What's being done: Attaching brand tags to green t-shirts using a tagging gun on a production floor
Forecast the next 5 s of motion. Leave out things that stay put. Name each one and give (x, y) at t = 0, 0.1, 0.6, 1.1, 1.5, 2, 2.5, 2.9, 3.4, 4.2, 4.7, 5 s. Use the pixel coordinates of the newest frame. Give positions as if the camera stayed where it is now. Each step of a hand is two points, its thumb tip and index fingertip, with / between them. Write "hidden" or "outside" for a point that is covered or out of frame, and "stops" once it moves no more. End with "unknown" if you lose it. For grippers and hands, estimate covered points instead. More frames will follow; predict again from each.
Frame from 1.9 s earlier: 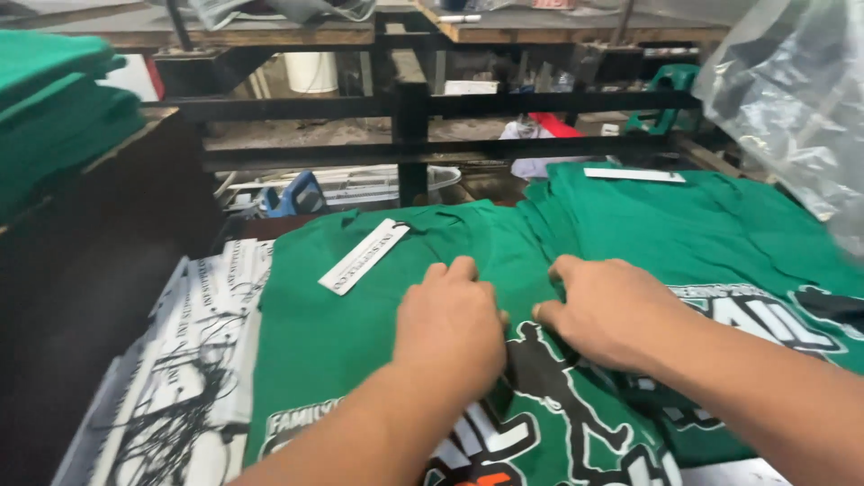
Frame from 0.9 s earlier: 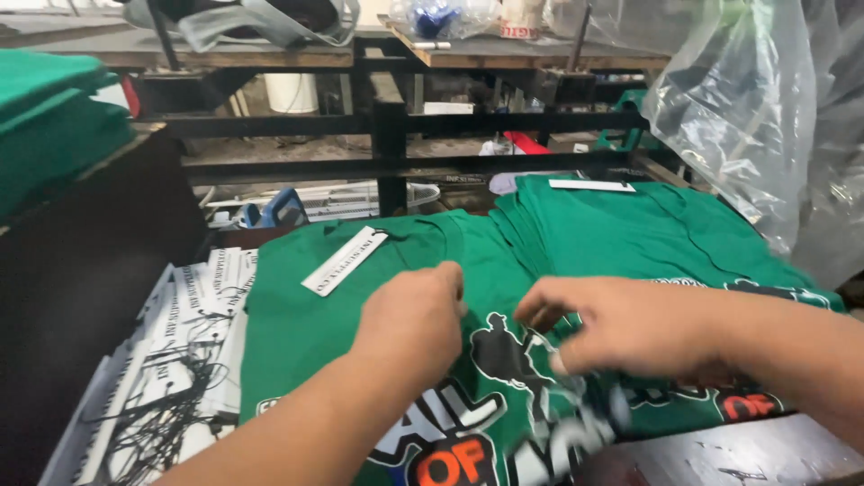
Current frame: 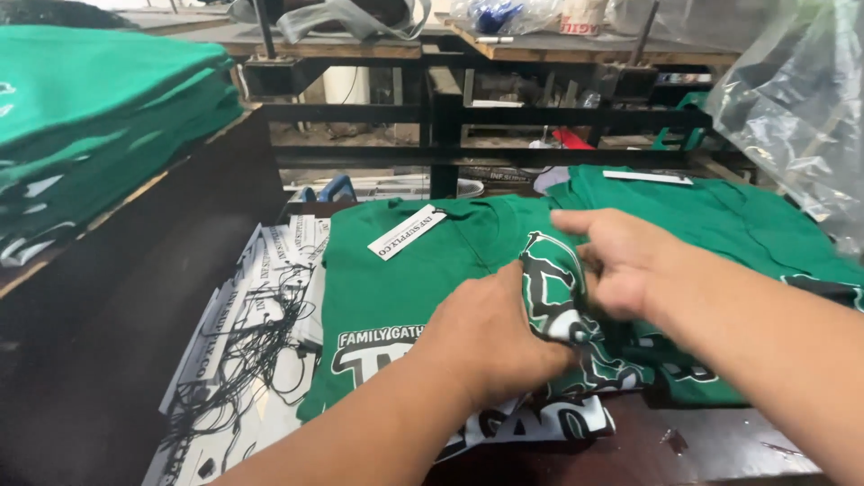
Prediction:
green printed t-shirt: (452, 304) (454, 301) (469, 300) (459, 294) (487, 278) (662, 227) (684, 277) (701, 308) (736, 299) (714, 289) (643, 238) (643, 238)
left hand: (582, 344)/(548, 306) (526, 341)/(518, 336) (542, 341)/(516, 330) (528, 303)/(529, 278) (578, 280)/(563, 254) (830, 174)/(800, 194) outside (631, 223)/(574, 213) (613, 230)/(597, 242) (534, 225)/(513, 210) (458, 264)/(425, 256) (457, 264)/(426, 254)
right hand: (549, 219)/(543, 254) (550, 208)/(548, 241) (516, 209)/(513, 236) (526, 226)/(538, 227) (553, 191)/(558, 195) (723, 171)/(705, 176) (829, 235)/(812, 224) (764, 202)/(768, 212) (792, 238)/(799, 196) (722, 218)/(725, 196) (566, 204)/(561, 164) (578, 229)/(576, 195)

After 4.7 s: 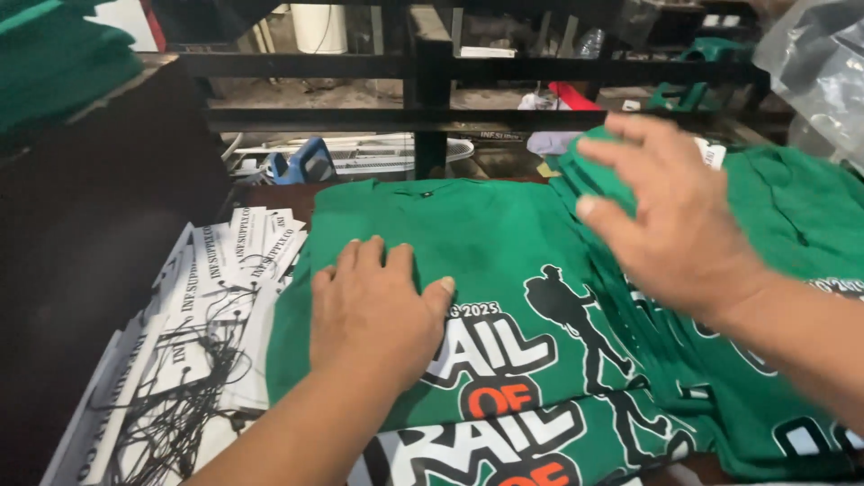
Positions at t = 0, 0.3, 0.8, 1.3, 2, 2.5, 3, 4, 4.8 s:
white brand tag with black string: hidden hidden hidden hidden hidden hidden (191, 239) (240, 208) (214, 172)
left hand: (447, 277)/(405, 261) (447, 278)/(406, 260) (443, 276)/(405, 253) (405, 265)/(392, 253) (313, 264)/(298, 232) (208, 271)/(232, 250) (247, 269)/(196, 276) (243, 237)/(218, 247) (215, 190)/(266, 181)
right hand: (595, 202)/(589, 144) (606, 231)/(601, 183) (617, 239)/(628, 187) (462, 287)/(459, 252) (461, 285)/(457, 250) (458, 284)/(456, 251) (459, 285)/(456, 252) (462, 289)/(462, 252) (272, 271)/(278, 234)

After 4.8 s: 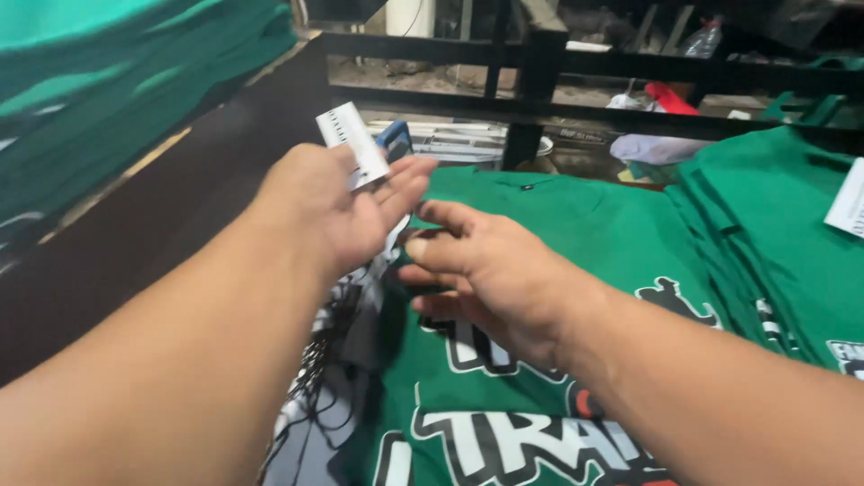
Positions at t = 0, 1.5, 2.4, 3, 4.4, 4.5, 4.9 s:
white brand tag with black string: (352, 146) (468, 231) (468, 232) (469, 232) (468, 226) (466, 227) (458, 221)
left hand: (352, 163)/(393, 159) (595, 260)/(597, 204) (572, 270)/(591, 268) (581, 279)/(584, 284) (586, 258)/(578, 274) (571, 240)/(571, 261) (532, 217)/(528, 231)
right hand: (409, 246)/(406, 211) (582, 252)/(584, 258) (592, 267)/(600, 276) (596, 268)/(596, 277) (589, 264)/(594, 277) (589, 259)/(584, 268) (565, 213)/(562, 194)

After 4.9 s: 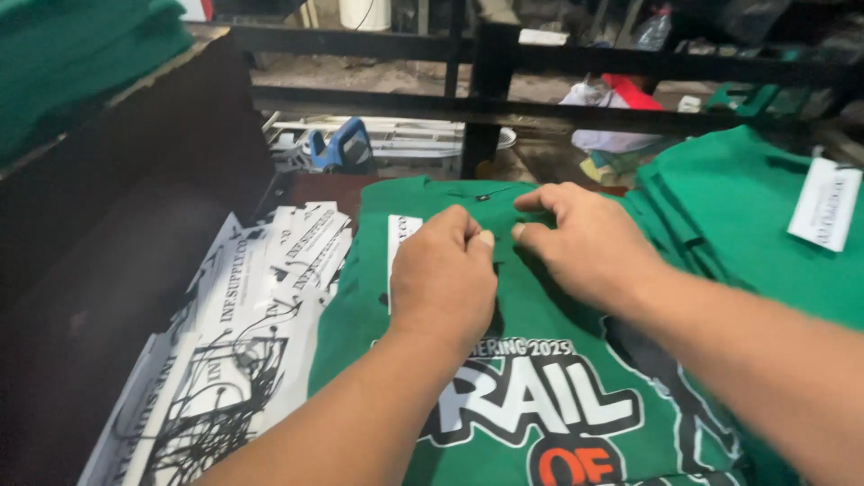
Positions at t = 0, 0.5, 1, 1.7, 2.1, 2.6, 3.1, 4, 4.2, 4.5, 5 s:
green printed t-shirt: (520, 331) (520, 331) (520, 331) (530, 335) (535, 361) (518, 357) (517, 363) (519, 352) stops
white brand tag with black string: (401, 250) (400, 244) (401, 253) (402, 268) (403, 254) (405, 341) (410, 324) (425, 334) (423, 344) (420, 336) (419, 333)
left hand: (483, 242)/(480, 256) (480, 245)/(476, 257) (474, 255)/(471, 280) (472, 295)/(461, 317) (468, 274)/(460, 294) (465, 206)/(473, 208) (463, 197)/(468, 201) (470, 202)/(478, 216) (468, 222)/(475, 233) (497, 221)/(508, 221) (495, 204)/(499, 213)
right hand: (520, 234)/(516, 210) (514, 329)/(502, 275) outside/(505, 452) (606, 483)/(597, 476) outside/(506, 463) (521, 239)/(512, 227) (519, 220)/(509, 208) (492, 208)/(485, 214) (492, 223)/(489, 235) (500, 229)/(506, 249) (518, 208)/(521, 217)

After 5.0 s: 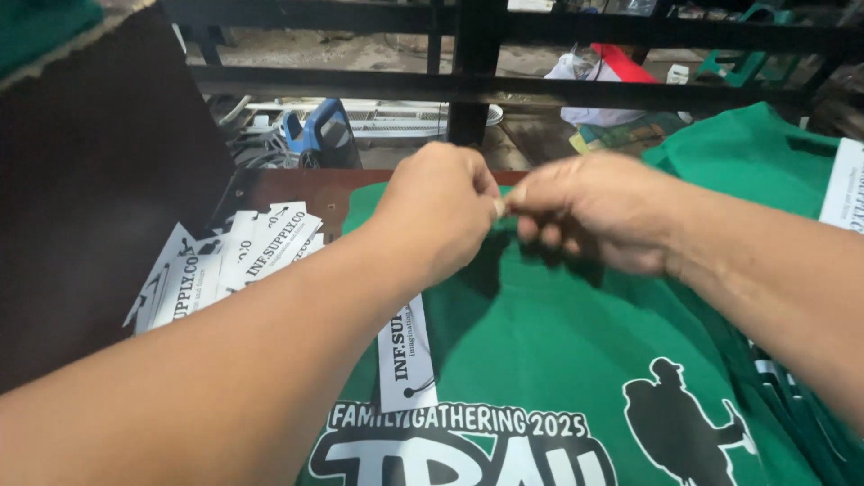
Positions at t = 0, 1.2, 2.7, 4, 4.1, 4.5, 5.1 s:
green printed t-shirt: (520, 358) (527, 363) (534, 371) (531, 360) stops
white brand tag with black string: (405, 348) (422, 359) (422, 357) (415, 352) (415, 353) (414, 350) (413, 344)
left hand: (486, 201)/(491, 210) (453, 186)/(464, 195) (460, 179)/(470, 191) (463, 172)/(471, 192) (462, 173)/(471, 191) (456, 173)/(469, 188) (457, 171)/(467, 182)
right hand: (512, 202)/(515, 212) (499, 194)/(506, 200) (515, 216)/(513, 200) (512, 185)/(511, 197) stops

